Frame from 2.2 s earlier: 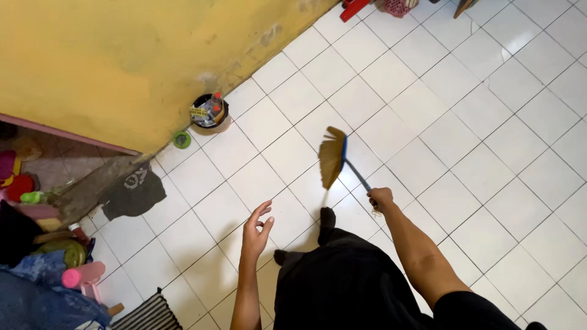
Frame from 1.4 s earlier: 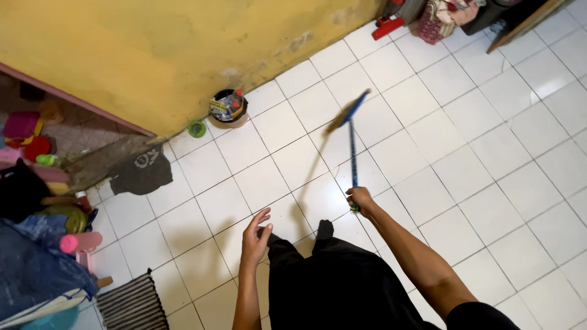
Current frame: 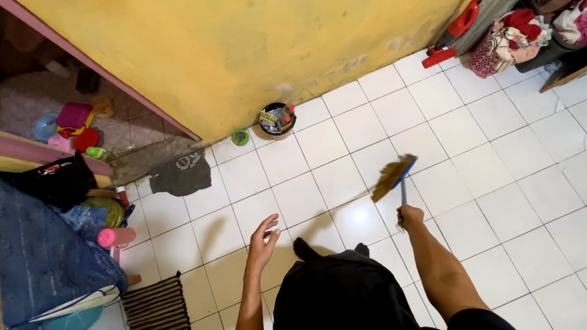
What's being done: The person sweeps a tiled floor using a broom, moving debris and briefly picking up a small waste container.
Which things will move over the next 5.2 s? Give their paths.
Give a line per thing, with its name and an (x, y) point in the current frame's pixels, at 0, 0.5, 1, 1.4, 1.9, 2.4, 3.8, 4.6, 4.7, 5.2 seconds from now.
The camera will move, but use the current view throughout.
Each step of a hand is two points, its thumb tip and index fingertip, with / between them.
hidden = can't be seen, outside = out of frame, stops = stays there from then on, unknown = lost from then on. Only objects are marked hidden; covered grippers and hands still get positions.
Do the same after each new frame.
straw broom with blue handle: (402, 178) (353, 154) (257, 205) (302, 175) (366, 125) (359, 113) (343, 97) (348, 99) stops
left hand: (278, 231)/(277, 214) (262, 230)/(261, 215) (244, 242)/(241, 226) (244, 235)/(239, 220) (267, 174)/(265, 164) (251, 128)/(251, 119) (250, 59)/(250, 54) (248, 112)/(247, 106) (251, 120)/(248, 115) (273, 131)/(265, 132)
right hand: (397, 207)/(398, 209) (351, 208)/(352, 212) (303, 223)/(304, 226) (317, 199)/(320, 202) (353, 156)/(354, 158) (344, 88)/(346, 89) outside/(338, 9) (299, 99)/(302, 105) (294, 103)/(297, 106) (300, 117)/(301, 114)

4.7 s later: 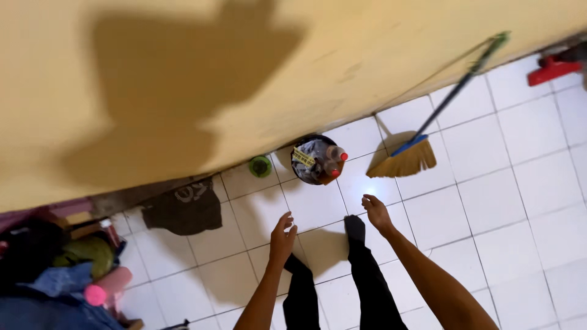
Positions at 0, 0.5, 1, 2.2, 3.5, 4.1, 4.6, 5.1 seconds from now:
straw broom with blue handle: (415, 137) (415, 137) (415, 137) (415, 137) (403, 152) (416, 171) (357, 180) (285, 202)
small black waste bin filled with trash: (317, 159) (317, 159) (307, 172) (229, 195) stops
left hand: (296, 226)/(290, 212) (310, 187)/(297, 183) (298, 194)/(293, 191) (239, 221)/(239, 217) (343, 208)/(333, 190) (311, 277)/(301, 250) outside outside
right hand: (363, 197)/(363, 194) (350, 171)/(351, 163) (329, 180)/(327, 176) (271, 199)/(270, 188) (512, 58)/(480, 59) (457, 223)/(456, 226) outside (381, 325)/(377, 319)

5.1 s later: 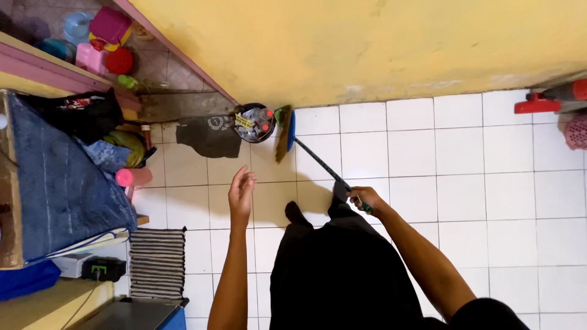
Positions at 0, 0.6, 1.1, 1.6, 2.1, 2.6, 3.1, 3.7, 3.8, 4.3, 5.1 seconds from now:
straw broom with blue handle: (296, 140) (350, 133) (335, 134) (389, 129) (416, 139) (328, 135) (396, 176) (378, 141) (357, 137) (373, 132) (499, 150)
left hand: (250, 182)/(247, 168) (282, 169)/(278, 155) (296, 168)/(290, 153) (314, 164)/(310, 149) (317, 156)/(317, 141) (287, 155)/(290, 140) (289, 159)/(296, 145) (327, 148)/(336, 135) (328, 145)/(336, 132) (345, 137)/(348, 121) (429, 132)/(433, 117)
right hand: (349, 194)/(347, 194) (376, 183)/(373, 182) (375, 173)/(371, 173) (399, 174)/(398, 174) (411, 186)/(408, 188) (349, 191)/(348, 187) (379, 212)/(377, 215) (381, 220)/(379, 217) (379, 214)/(376, 209) (405, 177)/(403, 179) (469, 184)/(465, 185)

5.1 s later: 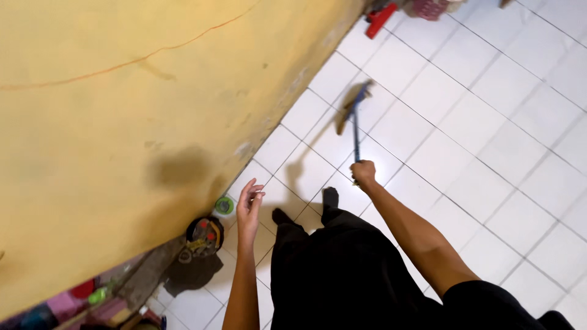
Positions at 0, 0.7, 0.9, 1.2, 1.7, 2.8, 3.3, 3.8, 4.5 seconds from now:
straw broom with blue handle: (355, 113) (310, 149) (348, 157) (385, 177) (309, 127) (423, 135) (331, 83) (379, 112) (393, 66)
left hand: (259, 195)/(254, 180) (243, 184)/(242, 167) (237, 185)/(237, 168) (233, 181)/(235, 165) (238, 172)/(243, 156) (280, 127)/(284, 112) (286, 121)/(290, 105) (276, 115)/(280, 99) (285, 75)/(290, 61)
right hand: (352, 167)/(352, 168) (331, 195)/(331, 193) (354, 204)/(353, 206) (367, 214)/(367, 216) (321, 209)/(322, 204) (376, 182)/(375, 185) (342, 149)/(342, 147) (363, 155)/(364, 155) (355, 130)/(365, 128)

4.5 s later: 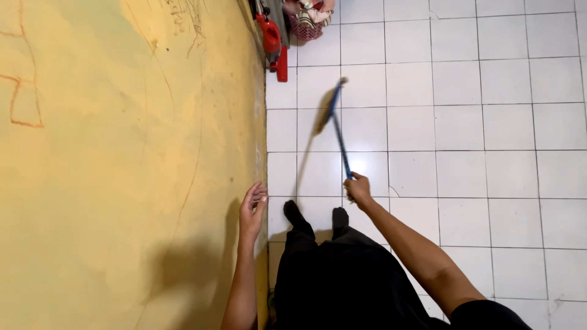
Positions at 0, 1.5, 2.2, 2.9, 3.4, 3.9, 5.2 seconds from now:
straw broom with blue handle: (334, 116) (282, 111) (334, 131) (404, 102) (367, 137) (446, 134) (417, 280)
left hand: (266, 197)/(261, 182) (235, 168)/(233, 154) (250, 167)/(249, 152) (328, 143)/(329, 127) (366, 141)/(368, 125) (388, 122)/(392, 107) (457, 116)/(470, 118)
right hand: (346, 183)/(350, 173) (304, 172)/(310, 164) (346, 181)/(347, 177) (403, 175)/(402, 176) (396, 183)/(393, 181) (449, 177)/(450, 176) (371, 257)/(367, 258)

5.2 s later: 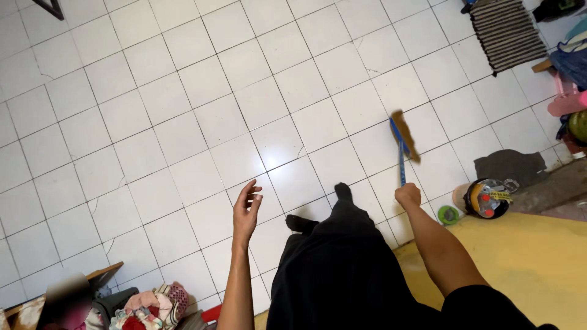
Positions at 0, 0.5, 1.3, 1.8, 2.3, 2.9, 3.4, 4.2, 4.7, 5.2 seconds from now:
straw broom with blue handle: (402, 145) (310, 165) (425, 101) (480, 125) (380, 108) (413, 38) (407, 63) (252, 64) (323, 53) (267, 63)
left hand: (260, 195)/(256, 181) (265, 195)/(260, 180) (355, 144)/(348, 130) (395, 125)/(390, 111) (385, 113)/(379, 99) (367, 87)/(361, 74) (318, 86)/(310, 74) (247, 84)/(238, 75) (245, 77)/(237, 67) (264, 57)/(256, 47)
right hand: (401, 191)/(402, 192) (322, 194)/(325, 196) (436, 175)/(440, 174) (478, 165)/(477, 167) (406, 149)/(405, 151) (442, 123)/(444, 115) (417, 100)/(417, 105) (314, 97)/(312, 94) (339, 95)/(341, 96) (324, 84)/(322, 84)

